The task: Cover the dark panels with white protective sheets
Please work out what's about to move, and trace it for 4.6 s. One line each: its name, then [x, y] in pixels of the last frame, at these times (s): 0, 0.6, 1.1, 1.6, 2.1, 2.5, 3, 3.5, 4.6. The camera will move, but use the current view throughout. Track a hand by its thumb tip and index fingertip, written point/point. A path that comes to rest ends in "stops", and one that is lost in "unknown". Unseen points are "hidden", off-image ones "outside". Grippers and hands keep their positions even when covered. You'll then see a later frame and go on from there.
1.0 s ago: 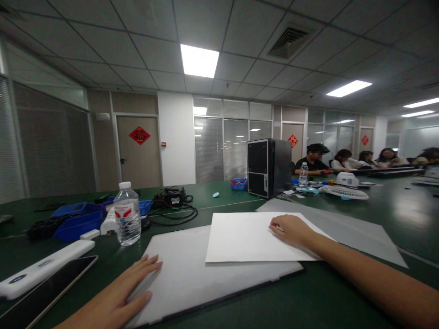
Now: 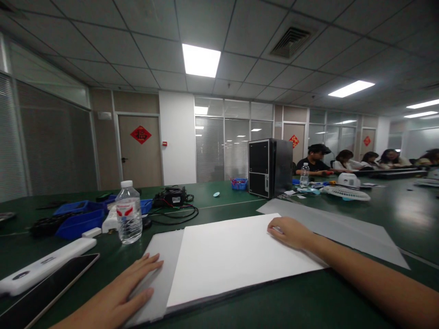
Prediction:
opaque white sheet: [233, 256] [226, 265] [220, 266] [218, 264] stops
translucent sheet: [336, 226] [336, 226] [336, 226] [336, 226] [336, 226] [336, 226] [338, 228] [302, 223] [243, 258]
left hand: [146, 290]/[158, 262] [147, 289]/[158, 263] [145, 292]/[157, 263] [144, 288]/[156, 261] [145, 280]/[157, 259] [146, 280]/[157, 259] [142, 281]/[155, 261] stops
right hand: [270, 231]/[269, 232] [270, 231]/[269, 232] [266, 237]/[262, 235] [264, 239]/[258, 234] [265, 244]/[257, 232] [266, 232]/[261, 223] [290, 221]/[291, 222] [274, 224]/[273, 224] [266, 232]/[263, 231]

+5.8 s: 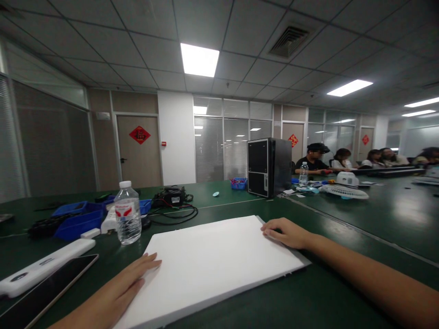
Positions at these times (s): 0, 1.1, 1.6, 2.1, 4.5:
dark flat panel: [221, 300] [221, 300] [221, 300] [221, 300] [218, 244]
opaque white sheet: [214, 263] [214, 263] [214, 263] [214, 263] [211, 233]
translucent sheet: [221, 262] [216, 257] [216, 257] [217, 260] [212, 233]
left hand: [143, 281]/[155, 262] [143, 277]/[155, 259] [145, 281]/[156, 261] [144, 283]/[155, 260] [136, 270]/[152, 254]
right hand: [266, 233]/[262, 235] [260, 251]/[252, 231] [262, 256]/[253, 232] [262, 243]/[256, 234] [282, 208]/[284, 199]

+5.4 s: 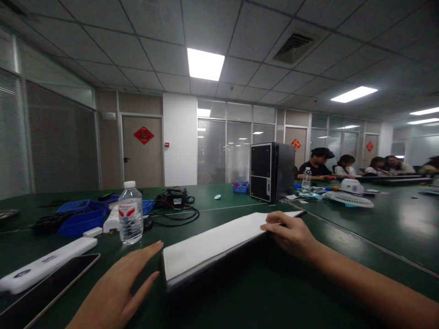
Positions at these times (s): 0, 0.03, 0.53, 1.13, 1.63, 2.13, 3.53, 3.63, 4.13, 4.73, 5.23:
dark flat panel: [226, 253] [229, 249] [304, 224] [342, 231] [319, 244] [208, 273] [222, 267] stops
opaque white sheet: [219, 240] [220, 238] hidden hidden hidden [357, 239] [357, 239] [367, 239] [365, 242] [264, 254] [249, 256]
translucent sheet: [219, 240] [220, 238] hidden hidden hidden hidden hidden hidden hidden [238, 223] [230, 228]
left hand: [153, 277]/[161, 247] [153, 275]/[159, 245] [151, 271]/[156, 250] [150, 276]/[155, 255] [152, 274]/[158, 254] [145, 265]/[155, 258] [154, 280]/[161, 263] [154, 280]/[161, 263] [154, 276]/[158, 266] stops
right hand: [273, 228]/[264, 227] [275, 226]/[265, 224] [323, 206]/[319, 199] [342, 206]/[341, 203] [316, 214]/[312, 209] [254, 297]/[241, 284] [304, 225]/[316, 221] [305, 226]/[311, 220] [298, 222]/[297, 222] [269, 243]/[264, 239] [271, 245]/[269, 240]

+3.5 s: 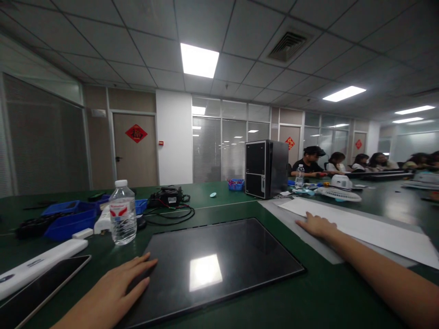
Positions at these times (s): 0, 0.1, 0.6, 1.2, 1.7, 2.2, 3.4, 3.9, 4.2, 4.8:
opaque white sheet: [353, 228] [350, 228] [348, 230] [253, 244] [241, 250] [243, 250] [219, 264] [221, 264] [215, 265] [215, 265]
translucent sheet: hidden hidden hidden [231, 219] [224, 225] [224, 225] hidden hidden hidden hidden
translucent sheet: [329, 249] [329, 249] [329, 249] [329, 249] [329, 249] [329, 249] [329, 249] [329, 249] [333, 231] [279, 225]
right hand: [296, 219]/[307, 215] [297, 220]/[302, 214] [290, 216]/[289, 216] [262, 237]/[257, 234] [263, 239]/[262, 234] [264, 243]/[258, 240] [257, 257]/[252, 247] [273, 230]/[267, 216] [286, 224]/[292, 225] [270, 233]/[266, 233]

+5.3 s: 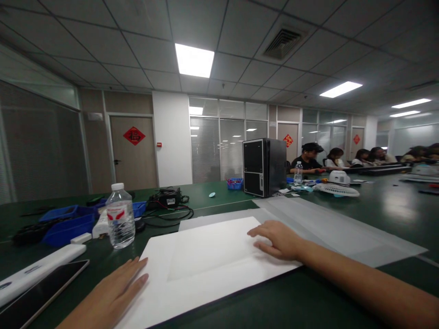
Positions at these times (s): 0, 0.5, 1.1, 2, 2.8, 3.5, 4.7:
translucent sheet: [230, 242] [217, 243] [211, 255] [211, 262] stops
translucent sheet: [340, 228] [340, 228] [340, 228] [335, 228] [331, 229] [322, 230] [285, 224]
right hand: [256, 246]/[249, 237] [257, 246]/[250, 243] [258, 260]/[246, 254] [278, 225]/[279, 219] [279, 223]/[285, 221] [278, 224]/[283, 224] [268, 219]/[258, 211]

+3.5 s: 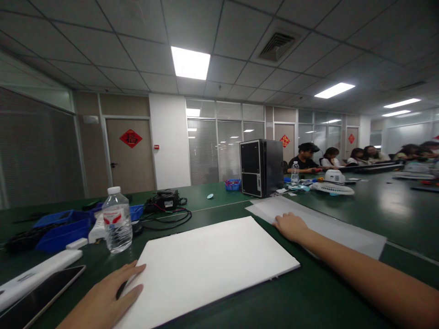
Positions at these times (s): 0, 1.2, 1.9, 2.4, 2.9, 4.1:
translucent sheet: [316, 228] [278, 223] [245, 240] [222, 251] [217, 253] [214, 259]
left hand: [138, 282]/[141, 267] [138, 284]/[140, 268] [138, 283]/[142, 266] [138, 281]/[141, 267] [139, 281]/[141, 268] outside/[153, 277]
right hand: [274, 223]/[279, 223] [264, 219]/[254, 212] [262, 227]/[259, 229] [256, 248]/[250, 249] [258, 239]/[255, 242] [260, 249]/[256, 249]

